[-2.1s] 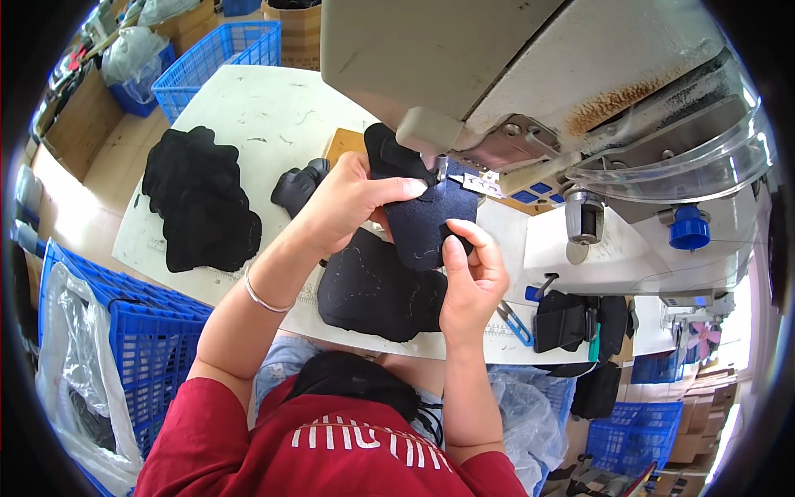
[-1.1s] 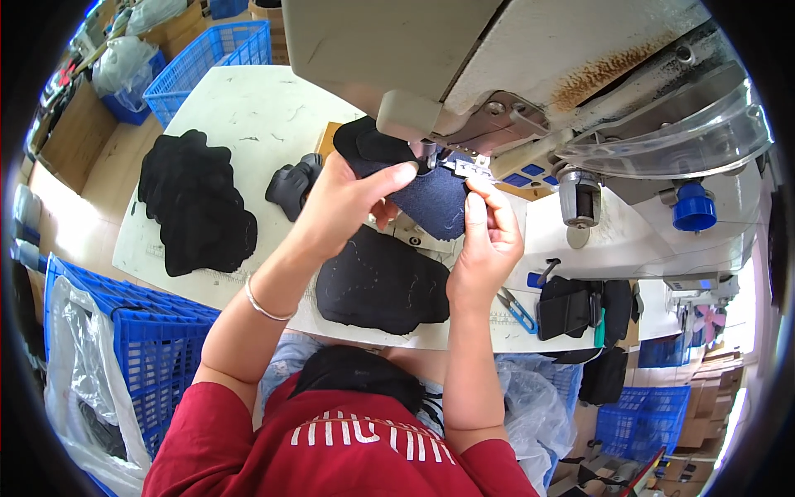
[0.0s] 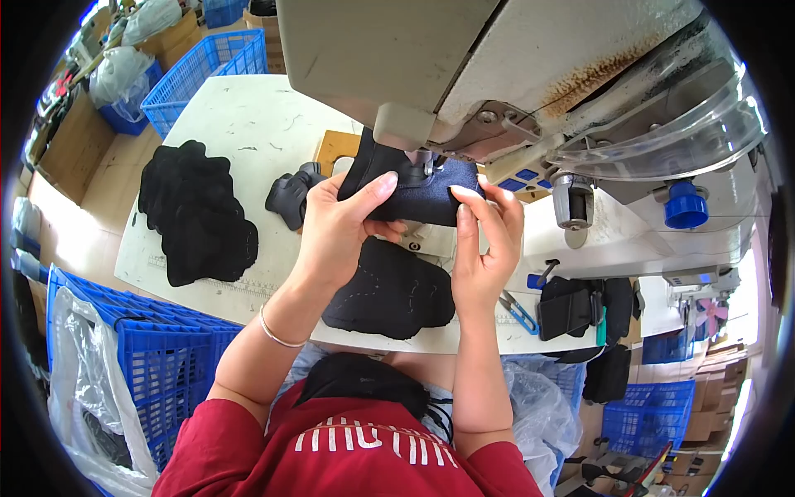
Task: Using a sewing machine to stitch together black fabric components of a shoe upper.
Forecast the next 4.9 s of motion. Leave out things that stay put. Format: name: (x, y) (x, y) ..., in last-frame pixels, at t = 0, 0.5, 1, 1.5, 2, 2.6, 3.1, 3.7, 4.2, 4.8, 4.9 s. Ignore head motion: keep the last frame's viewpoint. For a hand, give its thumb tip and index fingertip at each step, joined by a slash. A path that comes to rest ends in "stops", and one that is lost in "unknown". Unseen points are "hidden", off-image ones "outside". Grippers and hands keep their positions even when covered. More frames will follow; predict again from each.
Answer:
black shoe tongue with stitched overlay: (410, 184) (409, 180) (401, 174) (205, 240) stops
rounded black fabric tongue panel: (389, 288) (389, 288) (389, 288) (353, 286) (374, 274) (398, 268) (397, 269) (403, 268) stops
small black contoured overlay patch: hidden hidden hidden (284, 202) (293, 199) (347, 255) (376, 279) (377, 284) stops
left hand: (391, 176)/(395, 185) (394, 176)/(400, 185) (391, 169)/(397, 170) (188, 234)/(168, 213) (285, 204)/(272, 189) (333, 244)/(333, 245) (368, 269)/(371, 264) (363, 262)/(365, 261) (361, 267)/(362, 262) (364, 265)/(359, 243) (364, 261)/(357, 233)
right hand: (463, 210)/(458, 196) (472, 195)/(464, 177) (474, 193)/(471, 168) (405, 296)/(427, 264) (429, 294)/(444, 291) (447, 275)/(449, 276) (444, 272)/(439, 272) (411, 292)/(409, 288) (407, 291)/(407, 287) stops

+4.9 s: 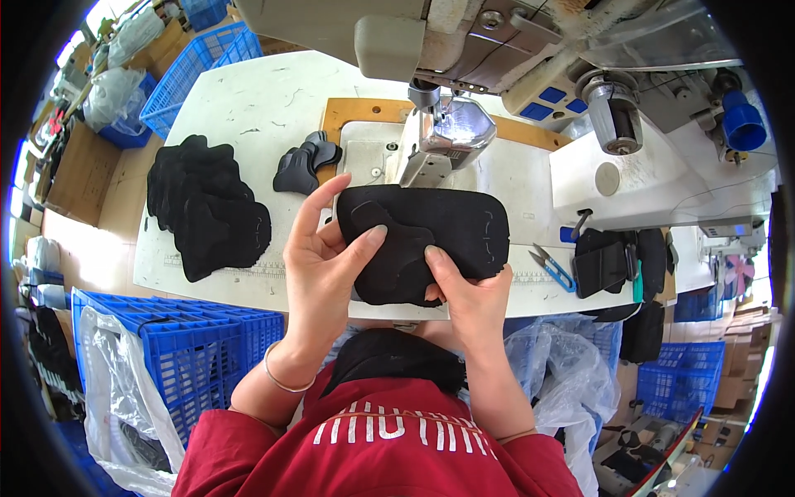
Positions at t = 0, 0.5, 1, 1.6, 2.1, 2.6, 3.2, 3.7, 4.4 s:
rounded black fabric tongue panel: (425, 232) (430, 226) (424, 151) (430, 136) (427, 133) (432, 133) (422, 137) (416, 136) (407, 145)
small black contoured overlay patch: (395, 252) (398, 240) (394, 142) (405, 126) (404, 124) (409, 123) (393, 118) (391, 124) (404, 146)
left hand: (381, 226)/(371, 196) (414, 236)/(417, 230) (420, 145)/(422, 134) (417, 122)/(420, 117) (416, 124)/(419, 118) (417, 123)/(420, 119) (415, 122)/(423, 113) (414, 126)/(416, 114) (420, 130)/(415, 125)
right hand: (430, 251)/(430, 245) (439, 242)/(440, 233) (486, 185)/(510, 153) (467, 167)/(472, 143) (461, 159)/(472, 138) (469, 162)/(478, 135) (458, 182)/(469, 183) (436, 167)/(429, 184) (463, 159)/(460, 173)

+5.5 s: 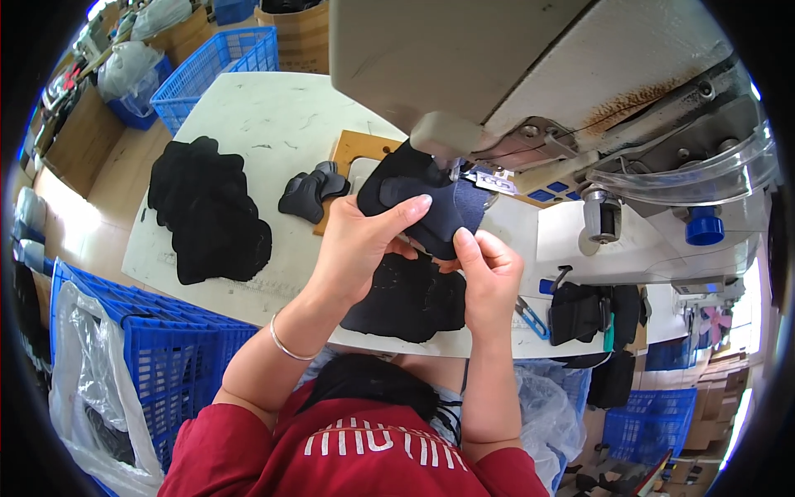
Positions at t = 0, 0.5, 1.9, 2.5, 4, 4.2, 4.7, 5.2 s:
rounded black fabric tongue panel: (425, 199) (424, 203) (427, 180) (427, 181) (403, 168) (408, 173) stops
small black contoured overlay patch: (426, 205) (429, 207) (427, 182) (430, 184) (407, 167) (418, 177) (415, 170) (415, 170)
left hand: (426, 199)/(426, 205) (418, 199)/(420, 199) (438, 193)/(426, 222) (430, 170)/(426, 183) (432, 174)/(434, 203) (405, 161)/(414, 178) (390, 165)/(392, 175) (392, 176)/(397, 186)
right hand: (457, 232)/(451, 253) (454, 236)/(449, 260) (453, 208)/(445, 235) (431, 236)/(416, 236) (490, 289)/(491, 276) (441, 236)/(453, 198) (439, 235)/(452, 194) (447, 230)/(459, 189)

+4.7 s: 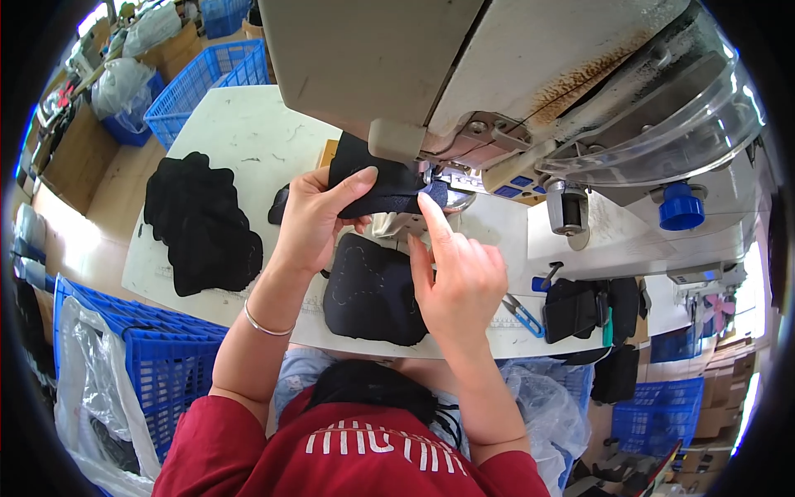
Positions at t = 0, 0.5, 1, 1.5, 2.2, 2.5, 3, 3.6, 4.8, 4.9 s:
rounded black fabric tongue panel: (384, 178) (382, 181) (370, 195) (382, 220) (376, 213) (371, 212) (367, 210) (368, 206) (382, 210) (381, 211)
small black contoured overlay patch: (391, 175) (392, 175) (386, 177) (397, 204) (395, 201) (394, 201) (391, 200) (392, 202) (402, 203) (400, 202)
left hand: (367, 172)/(370, 182) (369, 183)/(375, 192) (380, 200)/(388, 202) (415, 237)/(412, 219) (401, 216)/(395, 200) (397, 215)/(387, 198) (397, 212)/(389, 195) (391, 205)/(390, 195) (398, 217)/(400, 200) (399, 217)/(399, 203)
right hand: (420, 238)/(428, 196) (428, 233)/(435, 191) (436, 233)/(439, 194) (480, 252)/(483, 239) (728, 270)/(721, 260) (745, 251)/(738, 244) (745, 253)/(737, 247) (744, 253)/(738, 246) (415, 249)/(404, 256) (414, 248)/(402, 254)

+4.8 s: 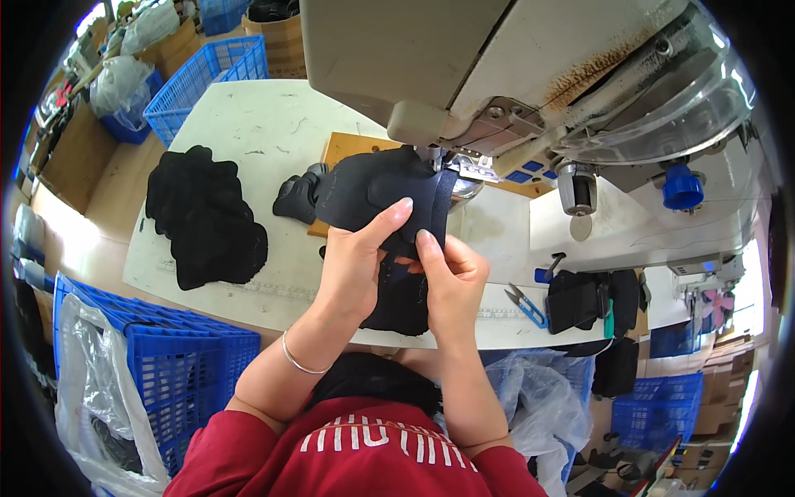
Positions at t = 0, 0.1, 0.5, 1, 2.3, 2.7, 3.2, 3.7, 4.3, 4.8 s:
rounded black fabric tongue panel: (385, 199) (385, 199) (382, 198) (388, 206) (384, 160) (371, 160) (375, 181) (372, 185) (380, 199) (384, 207)
small black contoured overlay patch: (405, 191) (403, 190) (403, 190) (409, 194) (406, 165) (395, 156) (399, 166) (395, 166) (392, 170) (390, 171)
left hand: (401, 204)/(403, 189) (403, 205)/(402, 192) (408, 206)/(405, 187) (415, 218)/(416, 203) (401, 165)/(409, 163) (400, 168)/(409, 162) (371, 187)/(380, 175) (386, 161)/(388, 160) (388, 176)/(390, 175) (390, 177)/(393, 185)
right hand: (418, 237)/(407, 245) (417, 236)/(406, 242) (430, 229)/(419, 240) (440, 227)/(426, 241) (430, 201)/(420, 221) (472, 276)/(462, 279) (499, 299)/(491, 302) (413, 227)/(425, 187) (427, 223)/(433, 184) (443, 216)/(437, 181)

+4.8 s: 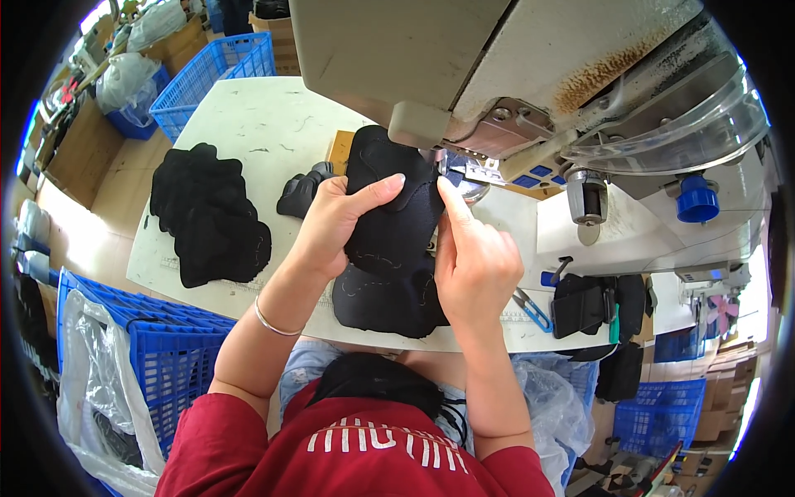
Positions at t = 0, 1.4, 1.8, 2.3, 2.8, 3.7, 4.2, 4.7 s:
rounded black fabric tongue panel: (393, 209) (437, 221) (431, 213) (431, 209) (426, 197) (425, 187) (422, 185) (430, 182)
small black contoured overlay patch: (399, 173) (403, 204) (397, 187) (400, 175) (404, 154) (398, 150) (394, 160) (396, 166)
left hand: (399, 178)/(402, 187) (443, 223)/(450, 219) (447, 211)/(453, 212) (436, 200)/(438, 191) (428, 173)/(428, 164) (425, 170)/(431, 177) (413, 169)/(413, 176) (417, 175)/(413, 185)
right hand: (452, 220)/(446, 184) (523, 196)/(506, 198) (483, 205)/(479, 192) (491, 222)/(493, 206) (461, 233)/(460, 219) (482, 202)/(479, 187) (478, 202)/(478, 186) (501, 204)/(498, 190)

